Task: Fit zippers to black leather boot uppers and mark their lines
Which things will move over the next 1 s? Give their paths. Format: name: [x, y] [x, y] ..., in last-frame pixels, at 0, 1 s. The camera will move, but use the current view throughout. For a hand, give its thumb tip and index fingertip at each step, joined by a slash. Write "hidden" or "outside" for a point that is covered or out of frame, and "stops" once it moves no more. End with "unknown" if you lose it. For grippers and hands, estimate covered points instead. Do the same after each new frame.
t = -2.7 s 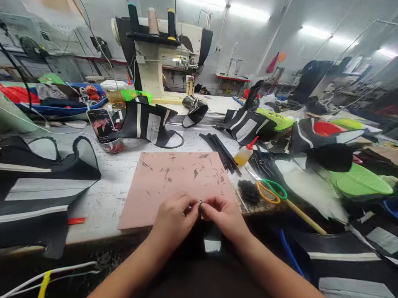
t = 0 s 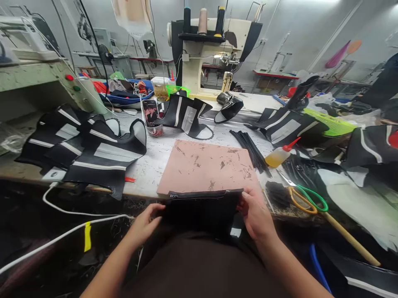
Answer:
black leather boot upper with zipper: [202, 212] [237, 81]
left hand: [161, 217]/[164, 207] [172, 91]/[172, 91]
right hand: [239, 190]/[241, 194] [256, 94]/[259, 83]

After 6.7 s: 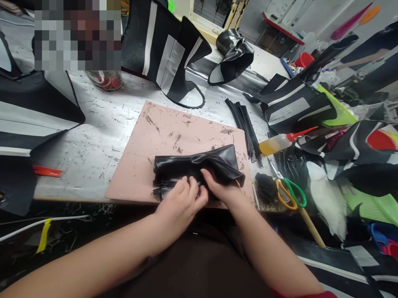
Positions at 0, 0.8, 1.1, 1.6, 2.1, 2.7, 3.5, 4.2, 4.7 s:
white and yellow marking pen: [256, 195] [256, 195] [256, 195] [256, 195] [256, 195] [256, 195] [267, 211] [215, 178] [212, 180]
left hand: [194, 205]/[201, 187] [205, 205]/[208, 184] [206, 204]/[213, 183] [212, 201]/[218, 181] [215, 204]/[217, 182] [215, 207]/[217, 182] [187, 218]/[192, 200] [176, 199]/[186, 192] [181, 197]/[187, 189]

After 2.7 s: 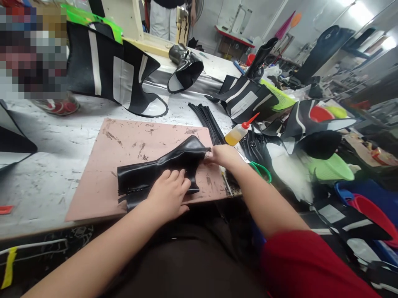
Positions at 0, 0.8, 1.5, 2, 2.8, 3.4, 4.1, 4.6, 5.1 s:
black leather boot upper with zipper: [163, 171] [166, 179] [168, 173] [168, 173] [169, 173] [169, 172] [169, 173] [169, 173] [167, 179]
white and yellow marking pen: [227, 184] [204, 196] [174, 179] [172, 182] [172, 183] [170, 185] [171, 185] [170, 185] [219, 177]
left hand: [187, 207]/[186, 183] [157, 224]/[161, 206] [145, 208]/[156, 199] [149, 205]/[156, 196] unknown
right hand: [208, 164]/[214, 159] [208, 178]/[209, 187] [163, 178]/[162, 183] [163, 180]/[161, 187] [163, 181]/[161, 189] [160, 186]/[156, 190] [161, 185]/[157, 191] [160, 186]/[157, 192] [218, 162]/[220, 164]

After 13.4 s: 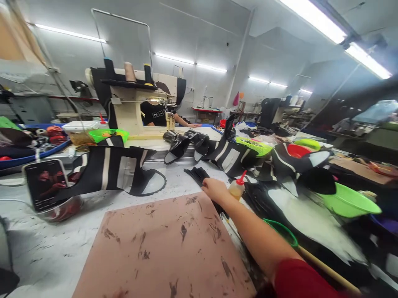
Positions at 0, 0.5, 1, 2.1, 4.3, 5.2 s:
black zipper: hidden hidden [268, 197] outside outside outside
right hand: [205, 189]/[204, 188] [261, 198]/[263, 196] [270, 199]/[264, 191] outside outside outside

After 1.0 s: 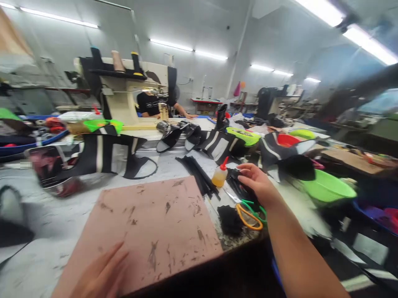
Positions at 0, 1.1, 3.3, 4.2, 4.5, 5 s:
black zipper: [239, 178] [174, 256] [172, 259] stops
left hand: [125, 272]/[131, 256] [133, 264]/[131, 272] outside outside outside outside
right hand: [235, 178]/[234, 172] [172, 270]/[162, 262] outside outside outside outside

